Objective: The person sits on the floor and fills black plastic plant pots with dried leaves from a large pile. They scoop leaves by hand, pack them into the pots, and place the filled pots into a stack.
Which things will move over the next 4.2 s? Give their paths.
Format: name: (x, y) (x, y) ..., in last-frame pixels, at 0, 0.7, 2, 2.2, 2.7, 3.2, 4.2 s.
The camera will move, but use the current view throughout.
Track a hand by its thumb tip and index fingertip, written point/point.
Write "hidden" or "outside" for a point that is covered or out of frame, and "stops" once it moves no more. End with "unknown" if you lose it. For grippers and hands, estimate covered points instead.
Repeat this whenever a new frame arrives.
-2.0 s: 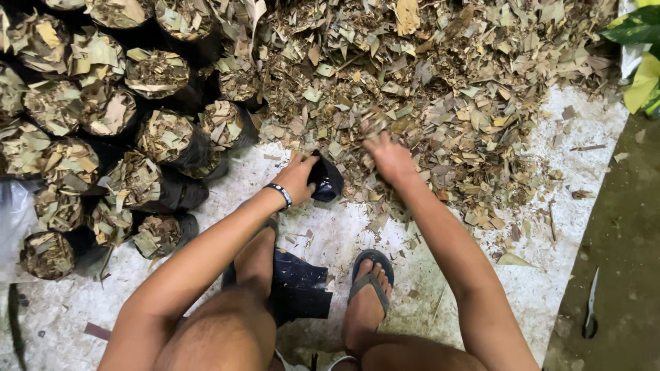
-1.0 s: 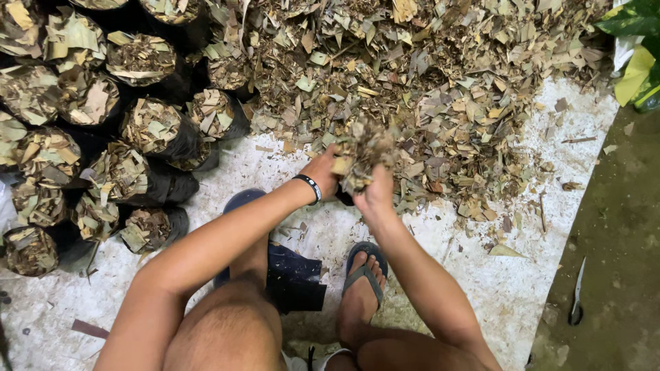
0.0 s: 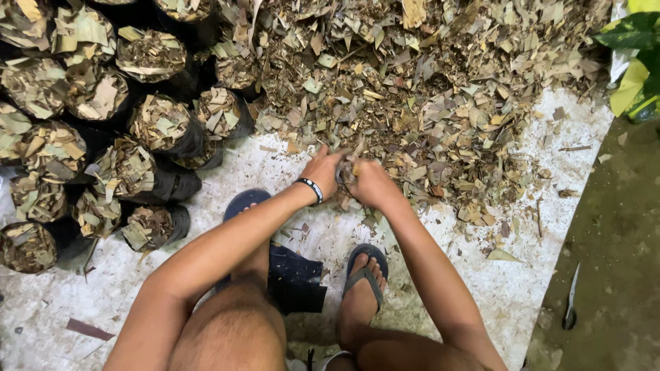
black plastic plant pot: (345, 180) (341, 188) (337, 194) (337, 197) (330, 198) (333, 194) (331, 193)
left hand: (332, 182)/(343, 150) (333, 194)/(343, 165) (324, 202)/(342, 168) (324, 202)/(344, 165) (320, 196)/(337, 170) (315, 193)/(332, 176) (317, 191)/(339, 173)
right hand: (354, 186)/(354, 181) (349, 178)/(348, 178) (344, 195)/(343, 190) (345, 202)/(338, 190) (336, 196)/(337, 197) (344, 189)/(343, 179) (349, 199)/(338, 196)

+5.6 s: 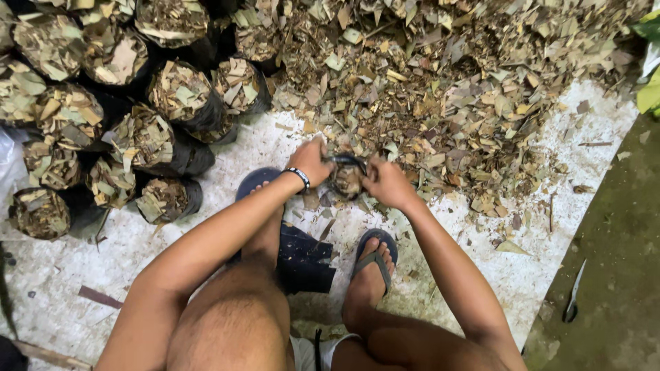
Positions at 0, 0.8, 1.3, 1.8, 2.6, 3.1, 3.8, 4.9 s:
black plastic plant pot: (348, 175) (344, 176) (338, 173) (333, 173) (333, 177) (340, 179) (350, 179) (358, 177)
left hand: (331, 165)/(323, 155) (334, 170)/(322, 151) (332, 186)/(315, 185) (325, 182)/(316, 183) (316, 176)/(311, 163) (323, 172)/(339, 159) (339, 181)/(352, 179) (343, 173)/(362, 160)
right hand: (365, 181)/(371, 177) (379, 173)/(356, 150) (335, 189)/(333, 186) (343, 190)/(326, 174) (347, 179)/(346, 169) (360, 172)/(361, 168) (361, 182)/(366, 175) (385, 142)/(356, 115)

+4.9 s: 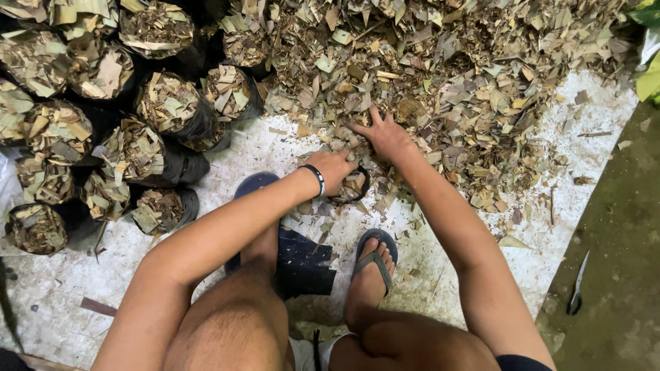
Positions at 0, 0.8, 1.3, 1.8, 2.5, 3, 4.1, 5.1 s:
black plastic plant pot: (350, 184) (352, 169) (345, 177) (339, 177) (335, 174) (337, 179) (337, 180) (347, 179)
handful of dried leaves: (373, 126) (382, 132) (345, 171) (338, 171) hidden hidden hidden hidden
left hand: (334, 181)/(353, 166) (337, 176)/(338, 142) (326, 175)/(339, 146) (322, 182)/(339, 148) (323, 184)/(337, 148) (324, 185)/(340, 149) (323, 188)/(339, 155) (337, 180)/(342, 157)
right hand: (377, 147)/(345, 121) (370, 140)/(373, 130) (357, 188)/(345, 164) (346, 176)/(339, 169) (341, 170)/(340, 167) (344, 181)/(337, 178) (344, 196)/(332, 184) (357, 182)/(362, 185)

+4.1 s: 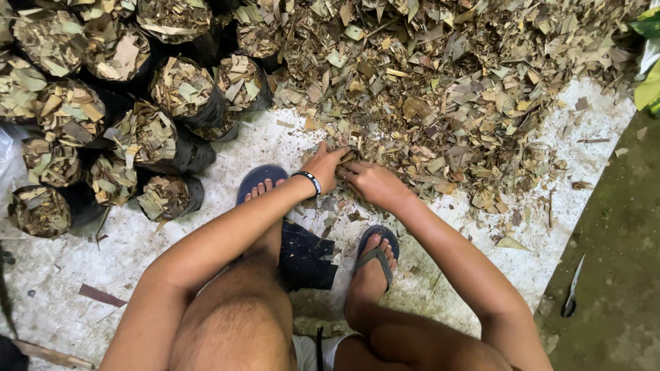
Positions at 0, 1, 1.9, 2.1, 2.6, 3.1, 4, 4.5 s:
black plastic plant pot: (345, 171) (355, 171) (360, 169) (356, 169) (354, 169) (354, 169) (357, 168) (359, 163)
left hand: (331, 180)/(348, 147) (345, 171)/(351, 149) (344, 163)/(354, 137) (342, 158)/(349, 135) (344, 153)/(354, 139) (337, 156)/(352, 145) (344, 177)/(356, 147) (341, 174)/(348, 140)
right hand: (352, 187)/(341, 174) (365, 174)/(370, 178) (377, 154)/(377, 150) (372, 164)/(365, 151) (361, 175)/(358, 168) (366, 176)/(365, 161) (355, 177)/(356, 162) (373, 170)/(377, 161)

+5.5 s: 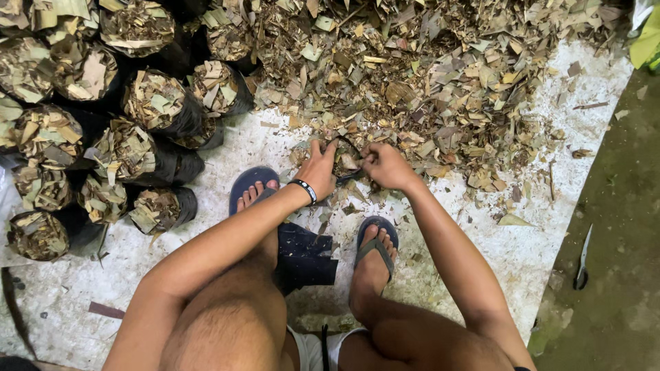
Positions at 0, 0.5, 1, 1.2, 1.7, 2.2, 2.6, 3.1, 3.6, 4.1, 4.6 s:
right hand: (366, 166)/(366, 163) (358, 164)/(367, 166) (365, 165)/(369, 161) (368, 162)/(370, 158) (365, 167)/(369, 162) (350, 176)/(346, 165) (350, 170)/(351, 161) (355, 155)/(362, 150) (359, 160)/(363, 148) (333, 176)/(334, 160) (344, 178)/(345, 175)

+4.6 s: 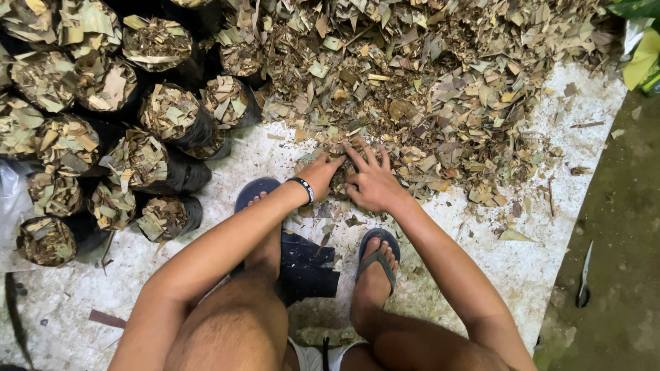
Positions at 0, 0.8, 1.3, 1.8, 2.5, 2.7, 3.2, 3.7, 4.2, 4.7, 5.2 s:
black plastic plant pot: (339, 179) (338, 172) (334, 168) (333, 165) (321, 190) (321, 189) (318, 188) (313, 192) (306, 171) (286, 160) (281, 160)
left hand: (325, 187)/(343, 155) (315, 180)/(332, 151) (311, 176)/(324, 147) (312, 175)/(323, 145) (304, 201)/(308, 169) (304, 202)/(308, 170) (300, 202)/(302, 169) (297, 204)/(299, 170) (292, 191)/(288, 159) (275, 179)/(261, 147) (271, 180)/(256, 149)
right hand: (348, 190)/(349, 187) (381, 157)/(404, 93) (377, 140)/(377, 105) (383, 135)/(370, 110) (450, 161)/(468, 158) (453, 106)/(451, 109) (421, 176)/(451, 166) (445, 88)/(454, 81) (336, 252)/(327, 218) (364, 165)/(362, 164) (352, 129)/(348, 112)

